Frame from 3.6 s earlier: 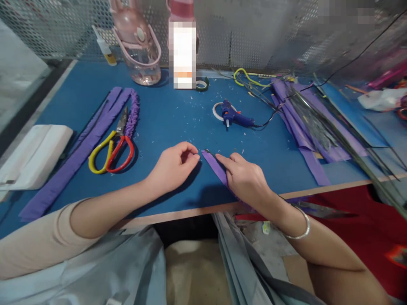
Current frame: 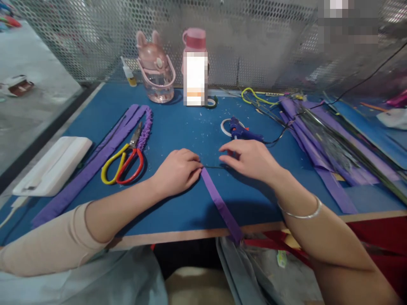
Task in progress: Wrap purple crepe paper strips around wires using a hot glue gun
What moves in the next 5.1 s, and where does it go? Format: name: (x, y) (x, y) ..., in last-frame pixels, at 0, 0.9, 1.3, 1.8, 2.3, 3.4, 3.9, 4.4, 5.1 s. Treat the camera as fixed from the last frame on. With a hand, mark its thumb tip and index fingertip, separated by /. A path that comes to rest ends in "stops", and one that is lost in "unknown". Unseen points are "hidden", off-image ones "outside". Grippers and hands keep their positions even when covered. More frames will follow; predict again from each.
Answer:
thin dark green wire: (245, 169) (239, 168) (237, 169) (237, 170) (239, 170) (240, 169) (239, 168) (237, 162) (248, 157)
blue hot glue gun: (242, 132) (254, 128) (237, 150) (234, 154) (233, 153) (247, 120) (237, 127) stops
left hand: (202, 170)/(204, 168) (202, 170)/(200, 168) (201, 170)/(199, 167) (200, 171)/(199, 167) (200, 171)/(200, 168) (200, 167)/(200, 168) (199, 164)/(196, 167) (196, 154)/(198, 150) (205, 166)/(203, 170)
right hand: (222, 155)/(220, 152) (254, 136)/(249, 135) (240, 159)/(233, 159) (237, 163)/(231, 161) (236, 163)/(230, 161) (249, 130)/(244, 117) (230, 146)/(231, 141) (221, 162)/(219, 165) (224, 162)/(220, 163)

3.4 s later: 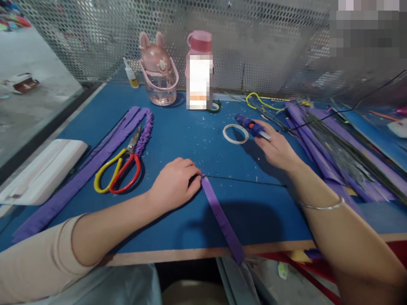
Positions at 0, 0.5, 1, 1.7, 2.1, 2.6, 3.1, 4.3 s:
purple crepe paper strip: (221, 217) (221, 217) (222, 213) (223, 218) (227, 216) (231, 216) (227, 216) (210, 218)
thin dark green wire: (245, 180) (243, 180) (241, 172) (254, 169) (252, 178) (253, 175) (252, 176) (234, 168)
blue hot glue gun: (253, 128) (243, 135) stops
left hand: (201, 176)/(201, 177) (200, 173)/(197, 176) (197, 163)/(200, 158) (206, 177)/(205, 181) (212, 183)/(210, 188) (209, 176)/(216, 183) (216, 178)/(210, 182) (209, 176)/(208, 166)
right hand: (254, 138)/(249, 124) (234, 155)/(234, 148) (224, 172)/(222, 174) (227, 173)/(222, 173) (214, 184)/(219, 179) (221, 179)/(226, 180) (220, 179)/(224, 178) (227, 183)/(222, 172)

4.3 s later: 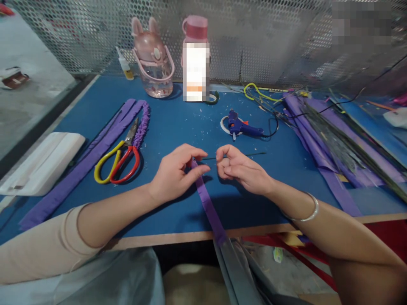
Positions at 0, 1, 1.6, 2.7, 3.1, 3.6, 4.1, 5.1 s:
purple crepe paper strip: (207, 203) (205, 200) (207, 201) (214, 208) (218, 206) (217, 210) (220, 211) (231, 206)
thin dark green wire: (230, 156) (228, 157) (234, 167) (248, 177) (253, 170) (250, 175) (251, 172) (257, 154)
left hand: (206, 165)/(205, 155) (180, 139)/(186, 140) (191, 161)/(195, 160) (206, 174)/(204, 172) (203, 179)/(204, 180) (201, 182)/(208, 176) (209, 182)/(208, 185) (201, 167)/(205, 166)
right hand: (224, 171)/(219, 160) (219, 174)/(204, 159) (215, 168)/(209, 161) (213, 173)/(216, 172) (218, 180)/(217, 182) (213, 180)/(215, 178) (213, 176)/(213, 177) (208, 179)/(205, 181)

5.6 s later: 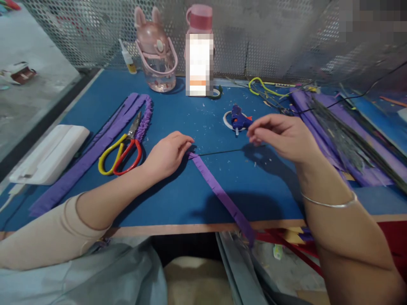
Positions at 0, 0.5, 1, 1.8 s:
blue hot glue gun: (242, 120) (241, 121) (237, 139) (230, 144)
left hand: (190, 145)/(193, 146) (193, 156)/(195, 156) stops
right hand: (254, 137)/(247, 134) (244, 130)/(241, 113) (245, 144)/(241, 153) (236, 151)/(228, 150)

